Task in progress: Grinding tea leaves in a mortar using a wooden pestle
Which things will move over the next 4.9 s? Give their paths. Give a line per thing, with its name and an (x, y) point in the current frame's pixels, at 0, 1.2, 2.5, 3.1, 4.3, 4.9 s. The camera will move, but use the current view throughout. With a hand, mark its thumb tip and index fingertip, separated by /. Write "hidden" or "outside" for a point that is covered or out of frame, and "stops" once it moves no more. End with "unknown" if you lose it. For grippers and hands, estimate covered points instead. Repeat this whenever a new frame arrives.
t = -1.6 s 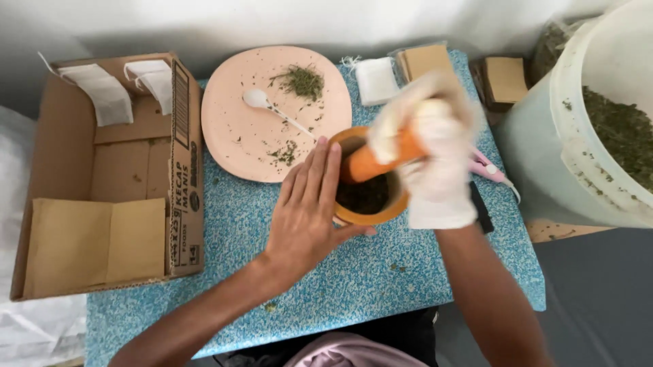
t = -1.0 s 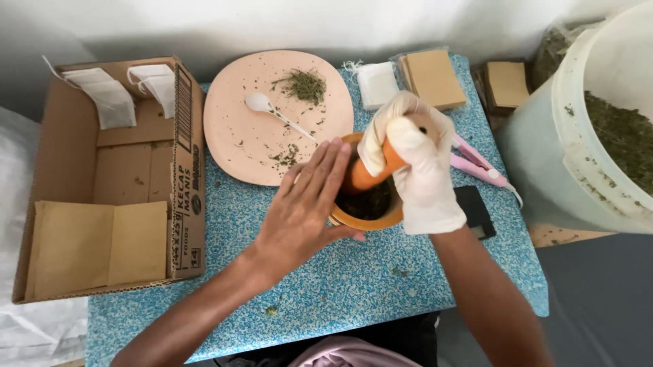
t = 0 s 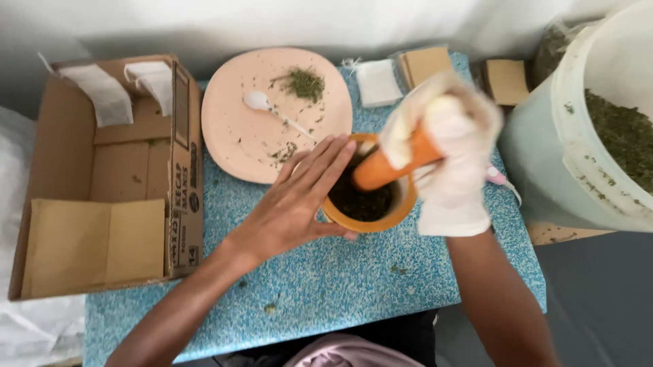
orange wooden pestle: (405, 156) (425, 150) (400, 175) (382, 159) (384, 165) (378, 151)
left hand: (357, 244)/(350, 147) (356, 242)/(351, 145) (374, 244)/(357, 157) stops
right hand: (428, 117)/(405, 127) (471, 84)/(440, 119) (409, 143)/(393, 158) (383, 113)/(378, 137) (382, 99)/(374, 137) (372, 104)/(366, 127)

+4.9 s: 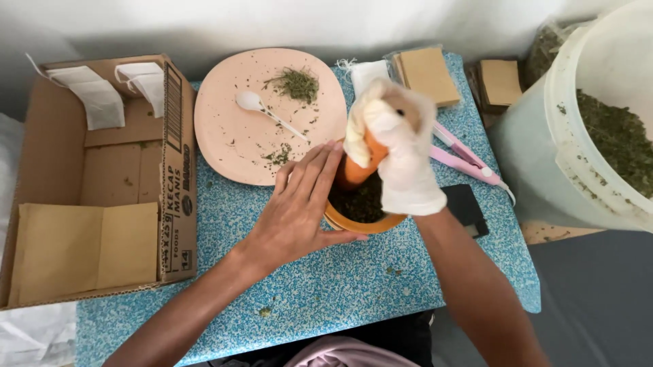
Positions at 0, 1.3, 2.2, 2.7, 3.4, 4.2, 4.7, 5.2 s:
orange wooden pestle: (369, 153) (389, 178) (370, 154) (374, 168) (361, 148) (363, 158) (370, 165) (379, 154)
left hand: (369, 242)/(338, 149) (362, 241)/(336, 146) (362, 242)/(334, 154) (362, 240)/(338, 149) (363, 239)/(341, 161) (361, 238)/(342, 170) (364, 238)/(337, 150) (362, 230)/(337, 157)
right hand: (363, 106)/(358, 129) (382, 166)/(372, 183) (327, 148)/(356, 172) (363, 142)/(365, 151) (324, 143)/(337, 157) (327, 156)/(338, 166) (367, 126)/(365, 146) (343, 139)/(351, 148)

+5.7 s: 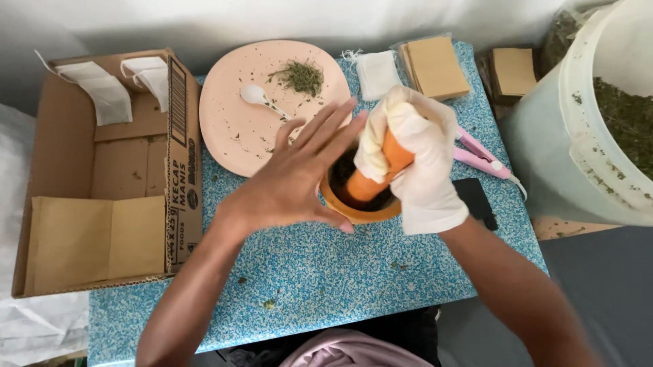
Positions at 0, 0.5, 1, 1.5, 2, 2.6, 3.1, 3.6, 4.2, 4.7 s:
orange wooden pestle: (386, 161) (400, 140) (381, 143) (383, 131) (383, 140) (360, 131) (369, 151) (350, 127) (368, 138) (354, 135)
orange-rimmed mortar: (365, 177) (364, 173) (364, 172) (358, 172) (361, 170) (356, 172) (360, 171) (354, 169) stops
left hand: (357, 241)/(363, 113) (355, 230)/(357, 131) (371, 227)/(343, 142) (350, 228)/(332, 128) (354, 226)/(331, 128) (353, 233)/(335, 127) (354, 229)/(333, 128) (367, 219)/(320, 134) (346, 227)/(328, 127) (350, 225)/(330, 127)
right hand: (389, 110)/(380, 138) (385, 100)/(386, 121) (407, 76)/(384, 115) (393, 75)/(374, 97) (425, 80)/(395, 103) (378, 60)/(359, 96) (355, 103)/(352, 143) (333, 77)/(335, 108) (336, 105)/(353, 131) (372, 64)/(349, 104)

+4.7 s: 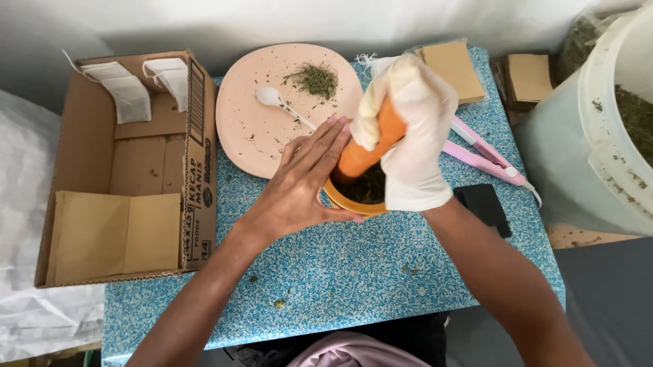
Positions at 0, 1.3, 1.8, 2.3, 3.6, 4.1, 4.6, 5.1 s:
orange wooden pestle: (375, 137) (394, 151) (397, 120) (398, 140) (379, 118) (382, 142) (363, 124) (369, 149)
left hand: (363, 226)/(347, 128) (361, 228)/(345, 129) (362, 226)/(346, 129) (360, 228)/(344, 129) (389, 234)/(338, 143) (362, 236)/(351, 137) (363, 234)/(341, 125) (362, 235)/(332, 115)
right hand: (397, 67)/(371, 106) (384, 95)/(377, 139) (436, 56)/(402, 91) (391, 86)/(378, 134) (399, 48)/(377, 85) (335, 121)/(358, 159) (354, 66)/(343, 102) (340, 141)/(346, 157)

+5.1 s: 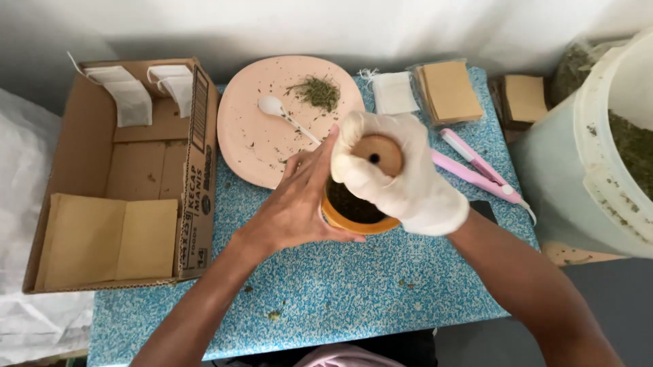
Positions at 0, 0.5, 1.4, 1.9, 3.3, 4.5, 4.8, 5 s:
orange wooden pestle: (373, 166) (385, 153) (389, 147) (390, 166) (381, 154) (377, 144) (375, 149) (376, 157)
right hand: (344, 158)/(350, 173) (422, 83)/(388, 118) (431, 86)/(403, 110) (371, 101)/(366, 149) (354, 123)/(357, 143) (369, 106)/(371, 111) (399, 73)/(377, 112) (380, 91)/(370, 135)

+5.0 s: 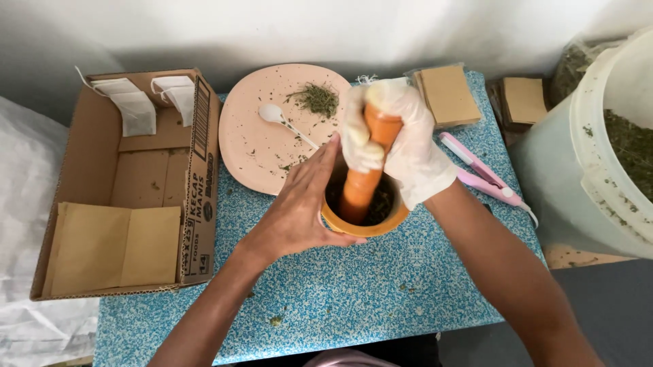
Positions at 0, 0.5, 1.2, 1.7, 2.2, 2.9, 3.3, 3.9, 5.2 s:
orange wooden pestle: (369, 161) (357, 146) (363, 165) (370, 159) (364, 160) (365, 158) (360, 152) (358, 170) (360, 156)
left hand: (361, 250)/(335, 137) (361, 247)/(339, 143) (362, 249)/(341, 143) (363, 250)/(338, 139) (362, 248)/(330, 134) (364, 250)/(333, 135) (364, 248)/(335, 136) (361, 248)/(344, 152) (365, 243)/(336, 149)
right hand: (371, 97)/(363, 140) (348, 96)/(343, 128) (328, 152)/(345, 178) (329, 146)/(343, 164) (341, 91)/(339, 134) (340, 93)/(341, 138) (369, 93)/(351, 134) (312, 150)/(342, 182) (328, 131)/(342, 153)

